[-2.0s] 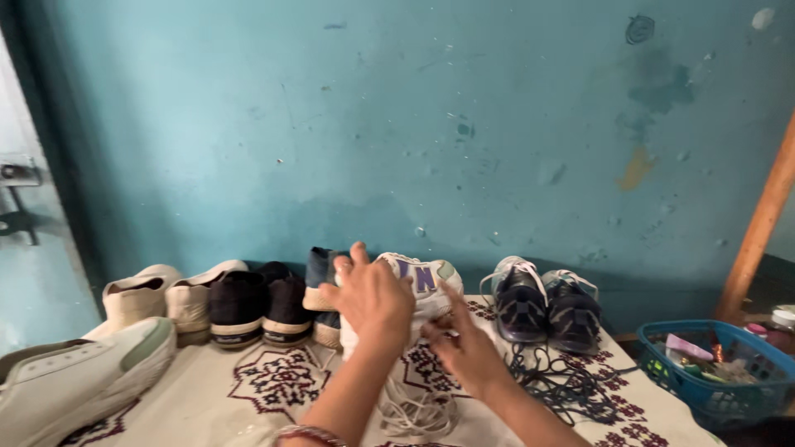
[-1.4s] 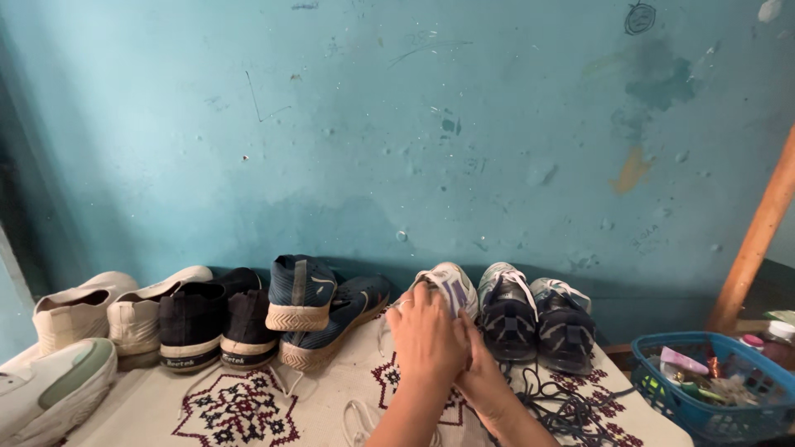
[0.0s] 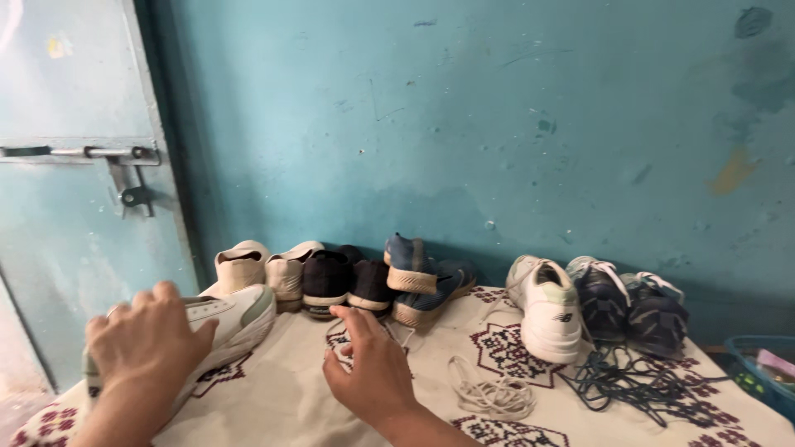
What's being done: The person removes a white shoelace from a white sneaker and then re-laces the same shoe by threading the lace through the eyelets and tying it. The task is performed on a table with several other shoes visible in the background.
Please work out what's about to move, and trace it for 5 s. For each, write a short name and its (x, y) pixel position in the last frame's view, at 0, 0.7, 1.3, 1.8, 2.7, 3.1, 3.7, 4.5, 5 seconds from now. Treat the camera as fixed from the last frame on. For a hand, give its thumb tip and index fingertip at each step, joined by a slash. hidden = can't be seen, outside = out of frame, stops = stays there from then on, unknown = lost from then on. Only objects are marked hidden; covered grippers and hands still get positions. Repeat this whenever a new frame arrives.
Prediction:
white sneaker with green trim: (199, 344) (329, 338) (355, 341) (336, 344) (341, 335) stops
white shoelace: (492, 392) (492, 392) (492, 392) (492, 392) (492, 371) (476, 364) (504, 365) (472, 357) (478, 358)
left hand: (214, 327)/(170, 315) (319, 342)/(320, 343) (373, 345)/(354, 336) (426, 326)/(414, 309) (461, 373)/(461, 364) (417, 317)/(418, 324) (455, 332)/(452, 317) (415, 324)/(422, 328) (452, 332)/(448, 334)
right hand: (331, 354)/(336, 310) (385, 359)/(385, 341) (442, 362)/(442, 346) (496, 346)/(493, 335) (484, 309)/(478, 305) (481, 334)/(484, 337) (493, 323)/(486, 326) (545, 293)/(524, 287) (502, 303)/(483, 310)

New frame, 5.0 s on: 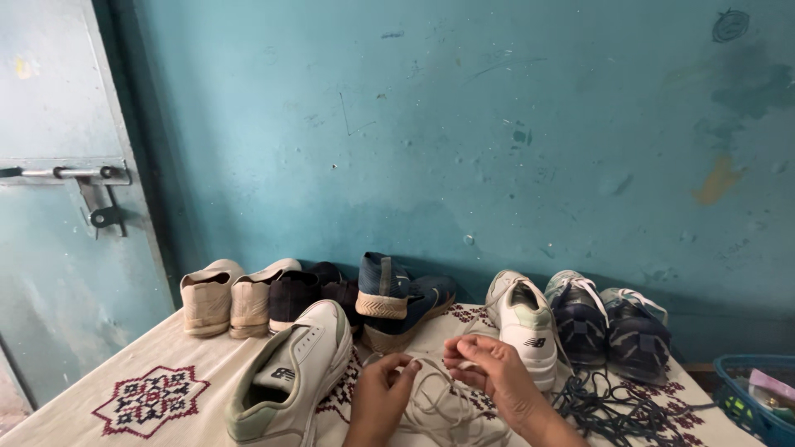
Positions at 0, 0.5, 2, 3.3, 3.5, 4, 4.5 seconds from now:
white sneaker with green trim: (291, 376) (291, 376) (282, 384) (269, 385) stops
white shoelace: (440, 404) (436, 407) (377, 402) (348, 392) (360, 393) (349, 394) (348, 395)
left hand: (414, 370)/(411, 372) (434, 336)/(429, 331) (271, 326)/(271, 326) (269, 337)/(267, 328) stops
right hand: (465, 341)/(447, 347) (433, 338)/(423, 338) (288, 333)/(292, 330) (279, 334)/(284, 334) (282, 337)/(288, 337) (282, 333)/(285, 339) (281, 330)/(285, 335)

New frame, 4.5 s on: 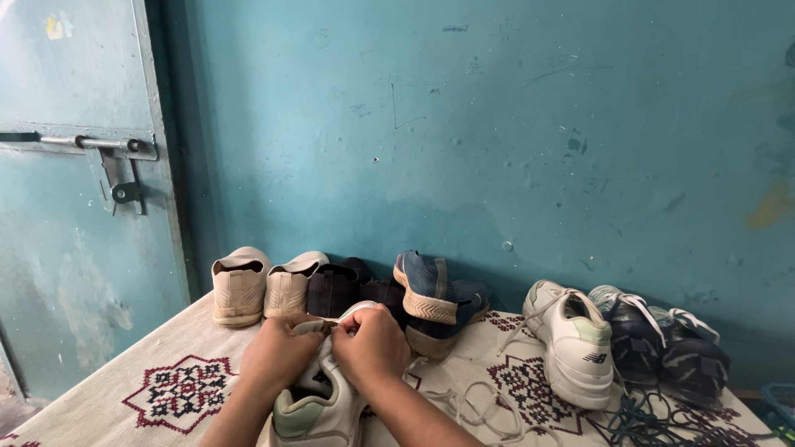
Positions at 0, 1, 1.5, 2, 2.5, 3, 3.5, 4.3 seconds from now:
left hand: (318, 335)/(317, 323) (323, 316)/(327, 324) (330, 318)/(324, 320) (291, 288)/(307, 293) (206, 274)/(200, 279) (323, 332)/(333, 327) (256, 305)/(258, 299) (271, 316)/(269, 297)
right hand: (338, 330)/(342, 335) (330, 332)/(342, 329) (338, 335)/(347, 329) (328, 346)/(346, 334) (331, 347)/(346, 339) (334, 347)/(348, 338) (339, 345)/(348, 335) (356, 330)/(362, 329)

